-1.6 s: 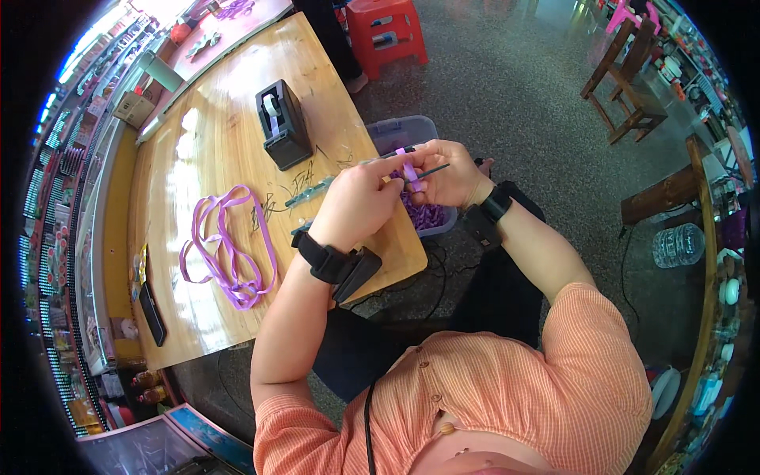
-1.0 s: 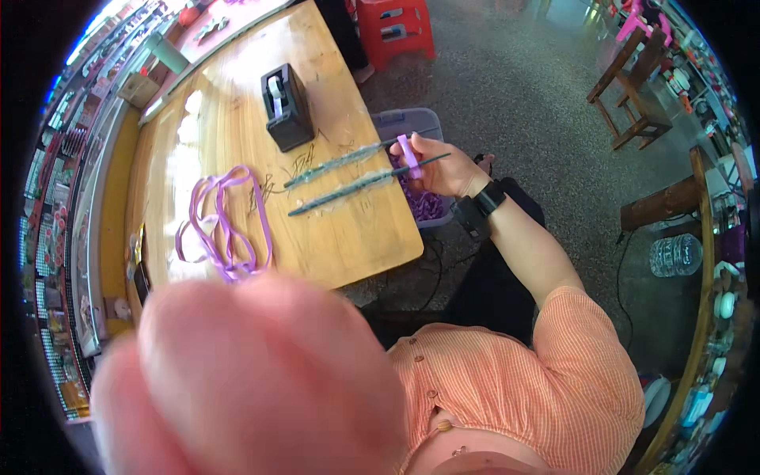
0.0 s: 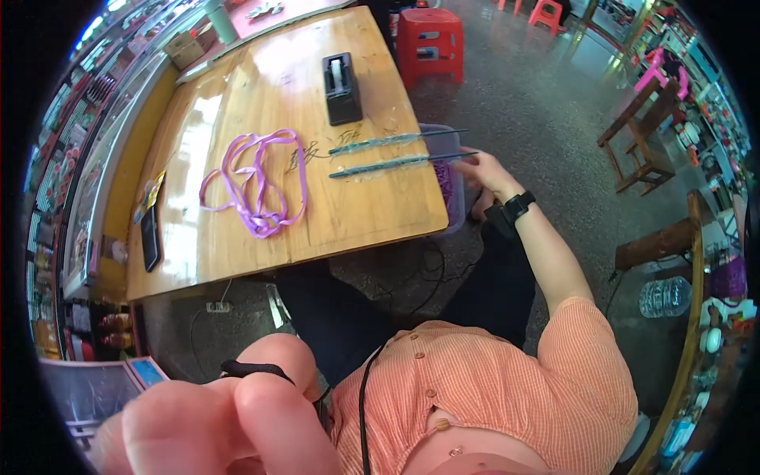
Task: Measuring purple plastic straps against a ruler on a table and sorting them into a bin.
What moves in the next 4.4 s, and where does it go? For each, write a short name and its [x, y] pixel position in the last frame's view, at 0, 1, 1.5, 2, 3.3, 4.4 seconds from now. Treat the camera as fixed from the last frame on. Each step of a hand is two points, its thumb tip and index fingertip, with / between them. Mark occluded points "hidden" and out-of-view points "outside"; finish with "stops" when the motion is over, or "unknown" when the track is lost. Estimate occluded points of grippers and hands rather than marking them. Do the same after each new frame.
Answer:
purple ribbon strap: hidden [315, 170] [328, 214] [495, 202] [438, 149] [452, 212]
right hand: [460, 162]/[461, 151] [418, 216]/[415, 196] [454, 217]/[448, 201] [525, 178]/[516, 161] [436, 176]/[429, 178] [458, 290]/[449, 298]

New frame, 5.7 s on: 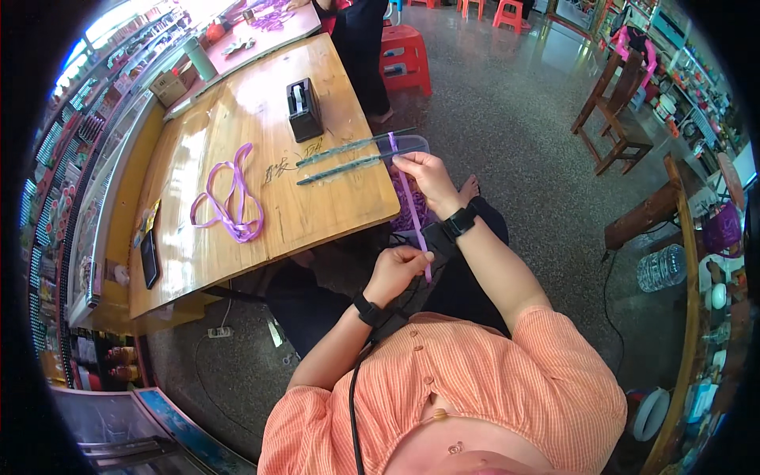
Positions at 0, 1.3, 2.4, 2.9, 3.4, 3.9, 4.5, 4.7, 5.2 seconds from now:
purple ribbon strap: [411, 204] [414, 191] [395, 149] [399, 168] [404, 162] [405, 174] [408, 176] [407, 175] [397, 129]
left hand: [429, 256]/[428, 266] [445, 271]/[447, 273] [389, 130]/[386, 129] [391, 135]/[385, 137] [390, 135]/[384, 137] [391, 135]/[385, 137] [389, 134]/[383, 137] [389, 134]/[384, 137] [380, 123]/[379, 129]
right hand: [397, 158]/[393, 162] [432, 231]/[422, 220] [385, 141]/[388, 143] [409, 205]/[404, 213] [418, 189]/[419, 185] [419, 209]/[414, 203] [430, 226]/[420, 226] [428, 225]/[417, 221] [398, 119]/[392, 101]

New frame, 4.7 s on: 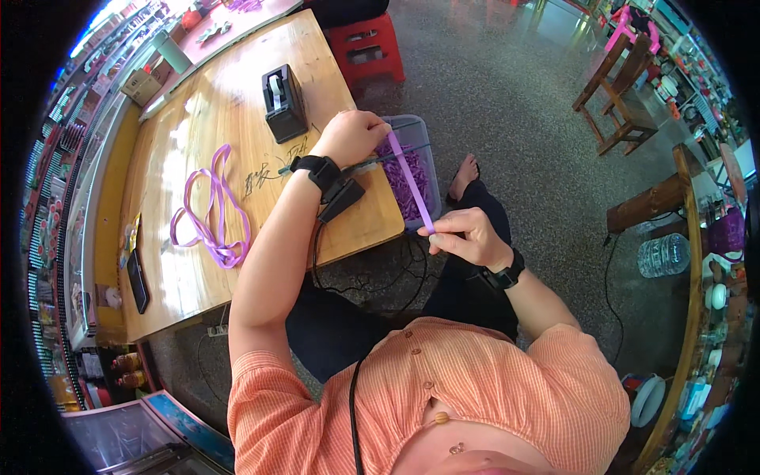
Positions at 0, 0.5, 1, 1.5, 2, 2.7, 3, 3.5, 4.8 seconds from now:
purple ribbon strap: [410, 178] [398, 125] [391, 131] [396, 143] [395, 147] [395, 145] [391, 143] [401, 143] [397, 149]
left hand: [386, 128]/[380, 129] [375, 116]/[374, 121] [364, 106]/[365, 116] [389, 131]/[384, 130] [388, 129]/[381, 133] [398, 151]/[396, 169] [399, 152]/[402, 167] [412, 157]/[415, 181] [402, 172]/[405, 163]
right hand: [436, 239]/[423, 233] [400, 117]/[391, 94] [378, 113]/[376, 104] [399, 124]/[392, 130] [398, 166]/[392, 170] [398, 150]/[397, 161] [329, 102]/[335, 111] [283, 95]/[291, 99] [396, 134]/[398, 135]

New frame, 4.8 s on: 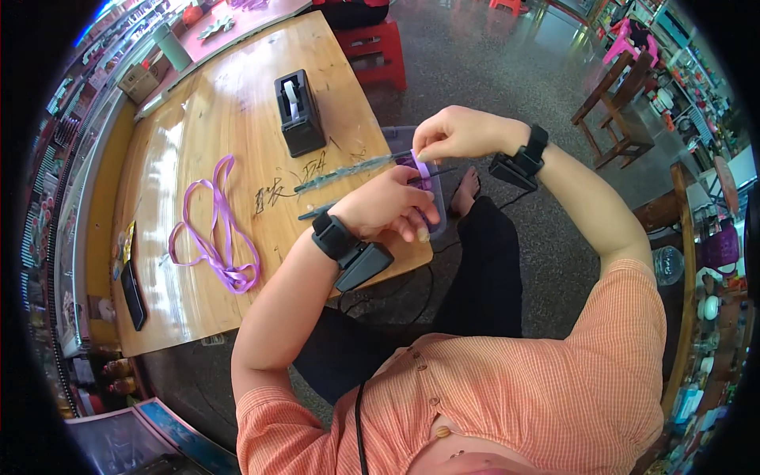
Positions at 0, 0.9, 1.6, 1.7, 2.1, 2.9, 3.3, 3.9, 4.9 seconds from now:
purple ribbon strap: [423, 171] [423, 171] [422, 169] [423, 171] [424, 174] [419, 169] [417, 169] [420, 169] [466, 169]
left hand: [430, 197]/[429, 185] [431, 197]/[422, 182] [431, 197]/[424, 183] [432, 199]/[426, 181] [432, 198]/[429, 187] [428, 197]/[417, 181] [430, 198]/[426, 182] [430, 197]/[427, 183] [431, 216]/[428, 188]
right hand: [423, 155]/[423, 156] [423, 160]/[423, 160] [419, 159]/[417, 149] [422, 163]/[418, 163] [422, 160]/[411, 163] [428, 161]/[416, 170] [418, 167]/[399, 172] [427, 141]/[414, 160] [463, 151]/[455, 157]

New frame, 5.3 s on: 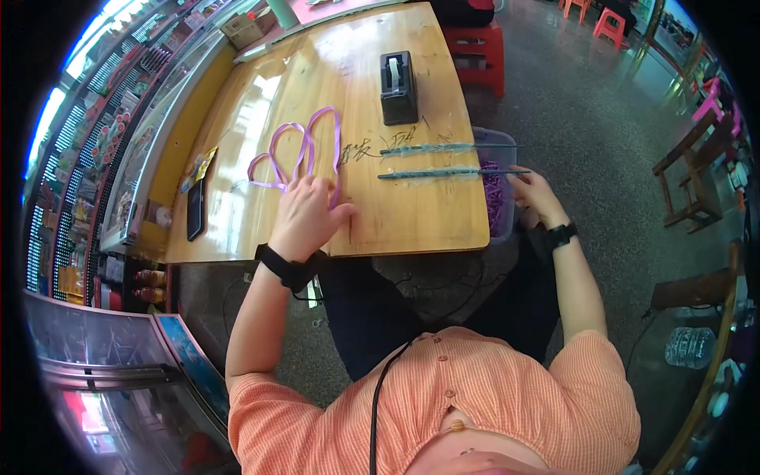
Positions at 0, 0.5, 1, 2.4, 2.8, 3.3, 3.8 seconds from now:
purple ribbon strap: hidden [402, 195] [403, 223] [515, 163] [521, 156] [527, 156] [505, 159]
loose pile of purple ribbons: [300, 160] [308, 180] [324, 171] [296, 157] stops
left hand: [347, 198]/[340, 186] [440, 247]/[436, 238] [298, 152]/[297, 146] [487, 155]/[489, 148] [499, 178]/[501, 167] [513, 206]/[528, 185] [495, 155]/[506, 145]
right hand: [511, 176]/[513, 171] [451, 240]/[438, 215] [450, 225]/[440, 213] [514, 135]/[504, 128] [523, 138]/[513, 130] [527, 138]/[518, 131] [505, 155]/[497, 147]

